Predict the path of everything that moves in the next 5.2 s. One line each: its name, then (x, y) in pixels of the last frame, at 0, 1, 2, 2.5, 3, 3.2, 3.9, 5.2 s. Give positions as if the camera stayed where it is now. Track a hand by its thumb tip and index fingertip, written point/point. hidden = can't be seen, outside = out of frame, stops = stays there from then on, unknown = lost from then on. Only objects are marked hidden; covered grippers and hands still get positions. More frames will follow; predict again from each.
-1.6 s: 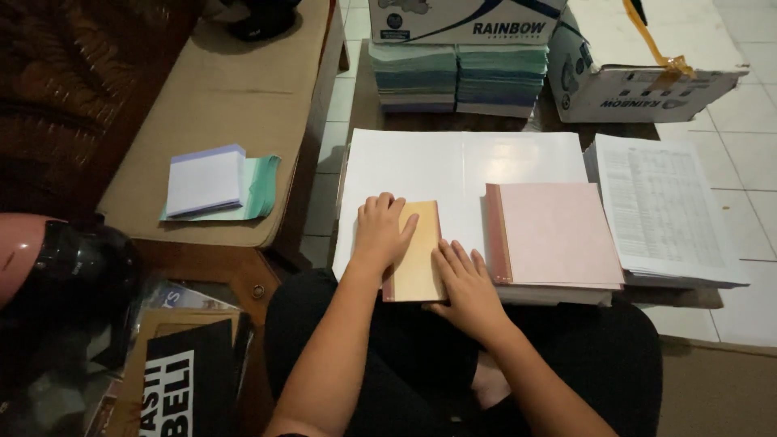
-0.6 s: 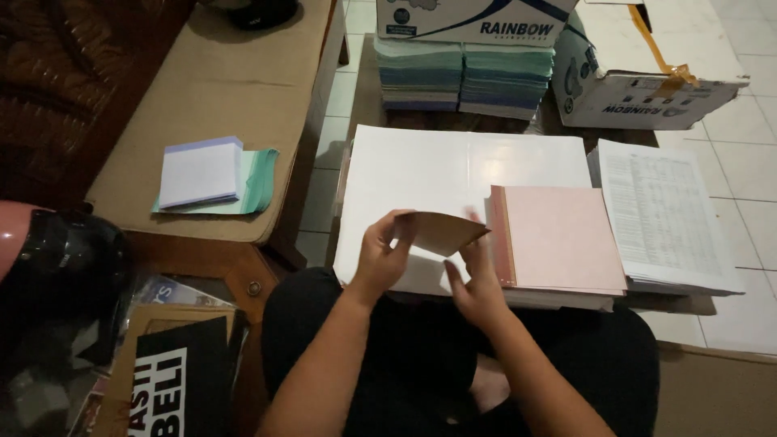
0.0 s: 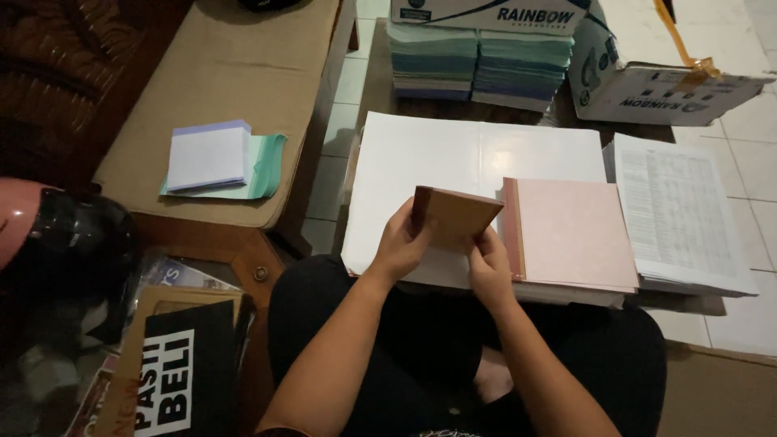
stack of folded yellow cards: (454, 218) (440, 228) stops
pink and yellow card sheet: (569, 233) (569, 233) (569, 233) (569, 233) (569, 233) (569, 233) (565, 233) (479, 218)
left hand: (438, 211)/(435, 216) (444, 225)/(443, 198) (446, 225)/(435, 197) (449, 234)/(437, 205) (443, 225)/(442, 206) (441, 222)/(445, 208) (451, 230)/(461, 228) (448, 221)/(446, 217)
right hand: (470, 241)/(465, 217) (460, 262)/(465, 235) (459, 251)/(457, 223) (463, 257)/(461, 238) (510, 261)/(545, 232) (504, 266)/(541, 231) (495, 278)/(526, 241) (471, 263)/(494, 225)

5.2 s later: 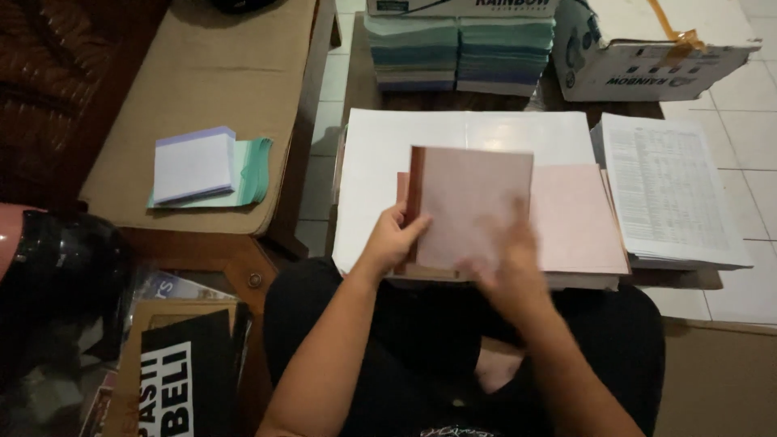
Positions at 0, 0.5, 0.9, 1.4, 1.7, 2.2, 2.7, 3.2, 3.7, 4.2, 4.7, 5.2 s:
stack of folded yellow cards: (403, 200) (403, 200) (403, 200) (403, 200) (403, 200) hidden hidden hidden hidden hidden (434, 231) (432, 251)
pink and yellow card sheet: (469, 210) (464, 214) (452, 222) (446, 223) (438, 225) (428, 226) (428, 226) (426, 226) (427, 225) (428, 227) (429, 229) (430, 249)
left hand: (437, 215)/(435, 211) (394, 212)/(388, 186) (411, 241)/(402, 204) (413, 250)/(403, 206) (412, 249)/(402, 206) (413, 226)/(399, 193) (433, 236)/(436, 209) (433, 235)/(435, 208) (433, 234)/(435, 208) (434, 236)/(435, 209) (439, 194)/(424, 176) (404, 198)/(393, 187)
right hand: (462, 256)/(483, 217) (505, 234)/(522, 204) (493, 241)/(514, 203) (495, 221)/(494, 199) (470, 235)/(460, 212) (444, 259)/(446, 229) (443, 227)/(449, 193) (456, 253)/(451, 223) (452, 236)/(450, 207) (467, 278)/(450, 241) (437, 288)/(448, 241) (469, 286)/(445, 251)

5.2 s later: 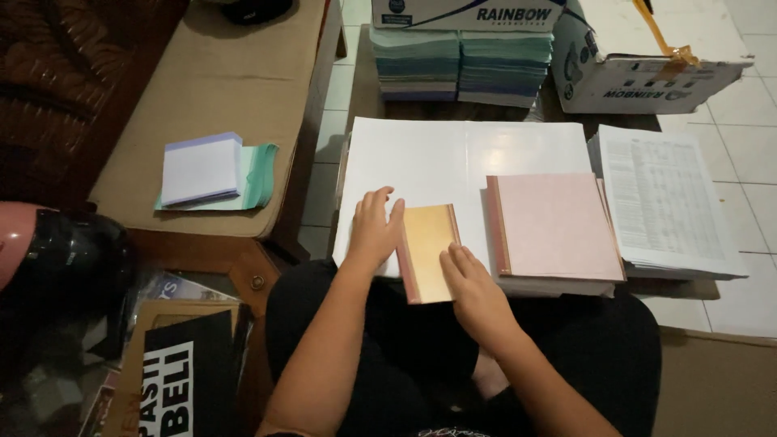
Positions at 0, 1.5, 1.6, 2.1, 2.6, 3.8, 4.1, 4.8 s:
stack of folded yellow cards: (429, 252) (427, 221) (427, 221) (409, 220) (411, 222) stops
pink and yellow card sheet: (429, 252) (424, 221) (425, 221) (407, 220) (410, 222) stops
left hand: (403, 203)/(394, 193) (415, 219)/(418, 214) (415, 217)/(417, 218) (392, 212)/(374, 181) (394, 214)/(381, 194) (413, 220)/(410, 194) stops
right hand: (466, 290)/(443, 256) (448, 232)/(441, 221) (449, 234)/(442, 222) (427, 229)/(430, 211) (427, 229)/(432, 216) (425, 225)/(434, 198) (425, 227)/(435, 202) (422, 215)/(437, 190)

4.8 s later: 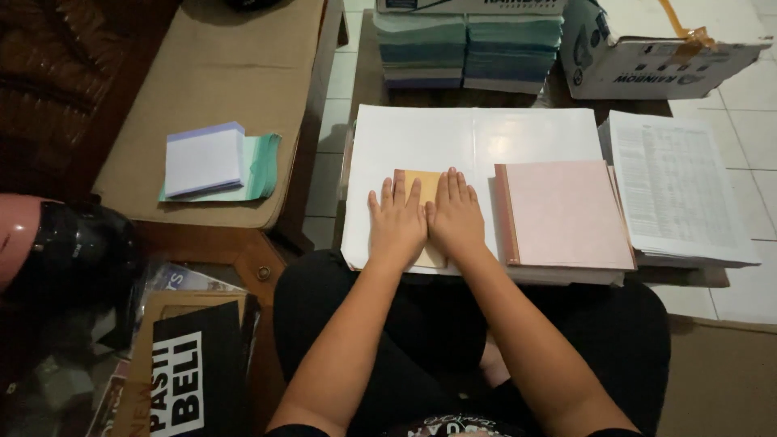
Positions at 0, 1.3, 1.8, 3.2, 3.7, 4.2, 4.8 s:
pink and yellow card sheet: (562, 214) (562, 214) (562, 214) (559, 215) (484, 216) (475, 217) (449, 217)
left hand: (421, 209)/(418, 183) (418, 209)/(425, 184) (443, 209)/(449, 187) (429, 217)/(439, 202) (454, 219)/(447, 224) (436, 214)/(433, 209) (390, 213)/(394, 201)
right hand: (428, 203)/(443, 178) (432, 247)/(444, 218) (433, 247)/(445, 217) (501, 241)/(526, 231) (444, 266)/(446, 259) (503, 226)/(508, 215) (479, 218)/(493, 200)

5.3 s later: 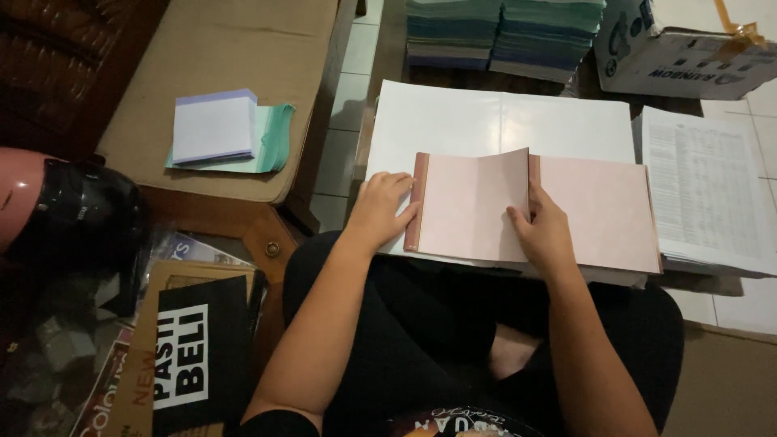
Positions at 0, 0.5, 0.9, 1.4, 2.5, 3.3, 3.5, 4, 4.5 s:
pink and yellow card sheet: (471, 206) (471, 207) (471, 207) (447, 204) (448, 213) (449, 213) (449, 213) (457, 214) (464, 212)
left hand: (417, 207)/(415, 184) (424, 217)/(417, 183) (425, 218)/(417, 183) (421, 218)/(419, 183) (451, 211)/(451, 183) (450, 212)/(452, 183) (451, 213)/(451, 183) (452, 210)/(454, 182) (481, 183)/(483, 159)
right hand: (508, 204)/(531, 173) (507, 204)/(528, 178) (507, 203)/(527, 178) (467, 238)/(461, 210) (455, 204)/(467, 176) (454, 229)/(468, 199) (457, 208)/(470, 181) (455, 243)/(469, 211) (453, 248)/(471, 214)

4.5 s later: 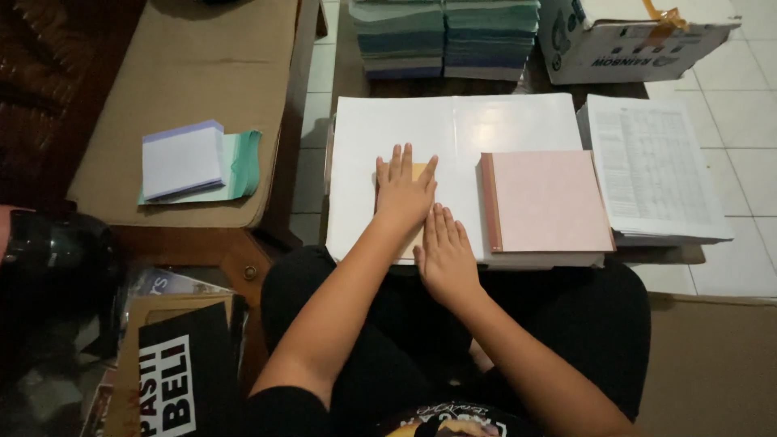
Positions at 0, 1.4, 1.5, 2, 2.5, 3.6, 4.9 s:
pink and yellow card sheet: (406, 211) (370, 184) (370, 184) (370, 184) hidden hidden hidden
pink and yellow card sheet: (546, 202) (468, 208) (468, 206) (456, 196) (435, 205) (432, 208) (406, 210)
left hand: (436, 183)/(437, 160) (431, 219)/(427, 218) (425, 205)/(426, 213) (396, 201)/(390, 175) (379, 212)/(374, 183) (389, 233)/(379, 190) (408, 218)/(405, 188)
right hand: (416, 247)/(430, 213) (420, 252)/(422, 249) (406, 260)/(417, 239) (490, 215)/(497, 198) (463, 214)/(486, 179) (457, 216)/(479, 181) (414, 221)/(419, 192)

